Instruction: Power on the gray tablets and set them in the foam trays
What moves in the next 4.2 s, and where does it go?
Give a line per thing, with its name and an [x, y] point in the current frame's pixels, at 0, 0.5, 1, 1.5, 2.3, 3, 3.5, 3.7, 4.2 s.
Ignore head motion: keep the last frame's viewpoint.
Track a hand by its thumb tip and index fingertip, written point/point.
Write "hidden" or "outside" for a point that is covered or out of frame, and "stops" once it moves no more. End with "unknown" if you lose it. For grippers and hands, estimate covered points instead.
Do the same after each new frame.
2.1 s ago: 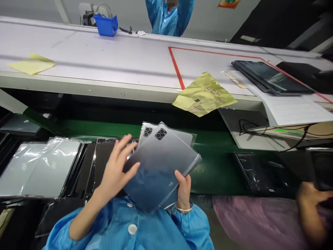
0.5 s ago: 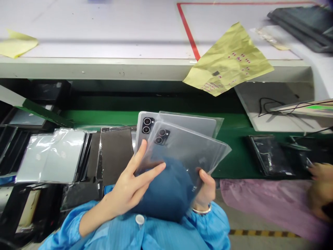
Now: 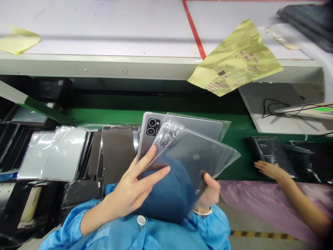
pair of gray tablets in plastic sleeves: [182, 167] [182, 161] [156, 173] [156, 181] [140, 167] [139, 167] [137, 168] [138, 170] [140, 180]
left hand: [146, 178]/[170, 169] [154, 179]/[124, 142] [138, 165]/[147, 163] [134, 166]/[136, 163] [149, 178]/[147, 167] [123, 156]/[125, 157] [118, 159]/[122, 159] [118, 161]/[122, 162] [106, 164]/[116, 163]
right hand: [201, 171]/[198, 169] [199, 170]/[198, 168] [180, 168]/[172, 164] [181, 170]/[168, 168] [170, 186]/[161, 187] [173, 185]/[164, 187] [176, 185]/[160, 182] [176, 186]/[164, 182] [191, 202]/[174, 202]

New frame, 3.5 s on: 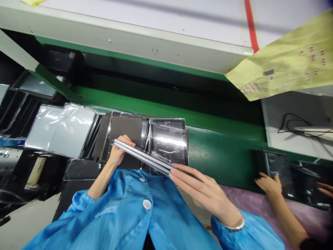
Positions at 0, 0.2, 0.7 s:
pair of gray tablets in plastic sleeves: [146, 158] [148, 161] [151, 171]
left hand: [128, 146]/[130, 146] [128, 148]/[130, 149] [119, 149]/[127, 149]
right hand: [184, 182]/[169, 176] [185, 183]/[177, 178] [200, 202]/[184, 199]

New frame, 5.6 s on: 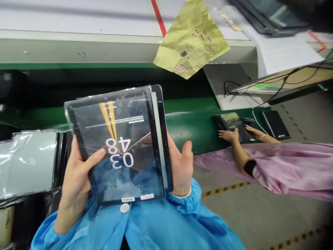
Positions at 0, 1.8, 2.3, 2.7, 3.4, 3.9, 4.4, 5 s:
pair of gray tablets in plastic sleeves: [121, 146] [180, 146] [203, 144] [184, 137] [215, 130] stops
sleeved tablet with logo and white label: hidden [134, 135] [134, 135] [134, 135] [134, 135] [132, 142] [129, 141] [137, 144]
gray dual-camera tablet in plastic sleeve: hidden [102, 149] [102, 149] [102, 149] [104, 148] [78, 153] [88, 149] [95, 146]
left hand: [106, 147]/[92, 128] [156, 129]/[160, 130] [171, 145]/[172, 137] [106, 162]/[88, 163] [106, 159]/[88, 161] [78, 160]/[71, 161] [82, 155]/[79, 159] [88, 153]/[86, 157]

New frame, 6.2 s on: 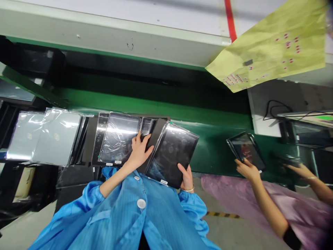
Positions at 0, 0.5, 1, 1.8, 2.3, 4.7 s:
sleeved tablet with logo and white label: [173, 155] [184, 159] [192, 159] [200, 158] [173, 164] [200, 170]
gray dual-camera tablet in plastic sleeve: hidden [161, 136] [161, 136] hidden hidden [143, 138]
dark gray foam sheet: [156, 147] [161, 147] [169, 148] [150, 139] [88, 121] [115, 134]
left hand: [150, 146]/[149, 136] [157, 131]/[155, 117] [173, 151]/[168, 135] [155, 144]/[149, 133] [82, 118]/[83, 117] [135, 134]/[140, 125]
right hand: [177, 163]/[178, 157] [185, 168]/[180, 163] [191, 170]/[186, 165] [186, 173]/[191, 165] [156, 178]/[144, 176] [215, 160]/[215, 159]

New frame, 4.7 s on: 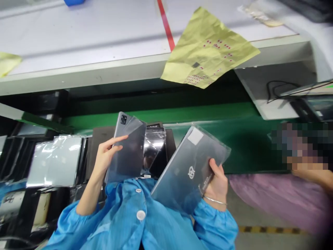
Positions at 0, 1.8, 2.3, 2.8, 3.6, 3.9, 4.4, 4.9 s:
sleeved tablet with logo and white label: [190, 171] [146, 154] [131, 150] stops
gray dual-camera tablet in plastic sleeve: [116, 153] [116, 153] [116, 153] [116, 153] [115, 154] [108, 140] [138, 149] [152, 169]
gray dual-camera tablet in plastic sleeve: [126, 148] [113, 160] [170, 158] [161, 162] [159, 163] [150, 158] [150, 149] [143, 161]
dark gray foam sheet: [103, 149] hidden [101, 154] [52, 160] stops
left hand: [121, 146]/[126, 137] [97, 158]/[100, 160] [99, 158]/[90, 154] [50, 156]/[53, 154] [113, 151]/[108, 149] [110, 157]/[106, 141] [158, 175]/[162, 147] [126, 165]/[115, 135]
right hand: [207, 158]/[210, 157] [144, 143]/[143, 135] [174, 153]/[180, 150] [164, 155]/[170, 152] [164, 157]/[169, 153] [154, 154]/[158, 147] [158, 157]/[159, 149] [173, 161]/[169, 157]

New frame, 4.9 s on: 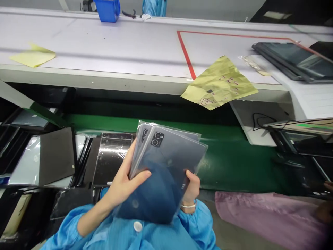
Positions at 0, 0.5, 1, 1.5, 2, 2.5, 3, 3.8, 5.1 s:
gray dual-camera tablet in plastic sleeve: [164, 175] [173, 178] [171, 176] [171, 177] [172, 178] [168, 178] [162, 187] [167, 177] [171, 180]
gray dual-camera tablet in plastic sleeve: [156, 167] [157, 157] [155, 156] [156, 157] [157, 156] [155, 159] [162, 178] [167, 169] [168, 172]
left hand: [145, 167]/[137, 137] [139, 176]/[128, 148] [137, 175]/[142, 155] [133, 175]/[143, 157] [142, 178]/[137, 150] [143, 178]/[126, 145] [141, 184]/[138, 172] [149, 181]/[158, 162] [154, 182]/[152, 158]
right hand: [183, 170]/[177, 166] [185, 180]/[183, 171] [185, 180]/[188, 177] [185, 180]/[190, 168] [185, 180]/[187, 174] [182, 178]/[182, 175] [165, 186]/[172, 182] [176, 178]/[181, 168] [177, 181]/[183, 177]

